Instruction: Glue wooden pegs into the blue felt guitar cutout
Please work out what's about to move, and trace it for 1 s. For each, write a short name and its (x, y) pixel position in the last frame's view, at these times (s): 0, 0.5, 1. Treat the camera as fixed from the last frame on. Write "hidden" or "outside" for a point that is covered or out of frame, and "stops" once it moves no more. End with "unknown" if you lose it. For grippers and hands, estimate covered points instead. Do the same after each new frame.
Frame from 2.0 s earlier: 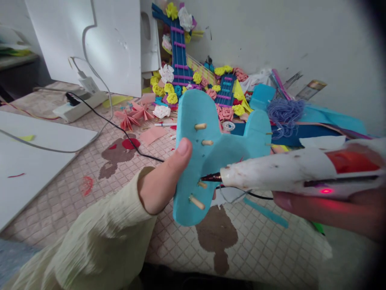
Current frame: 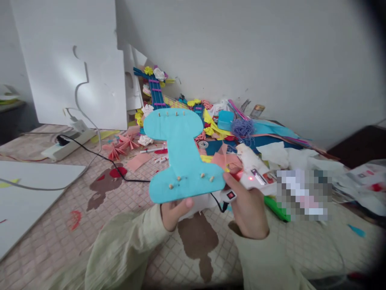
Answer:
white hot glue gun: (253, 171) (253, 161) (252, 152)

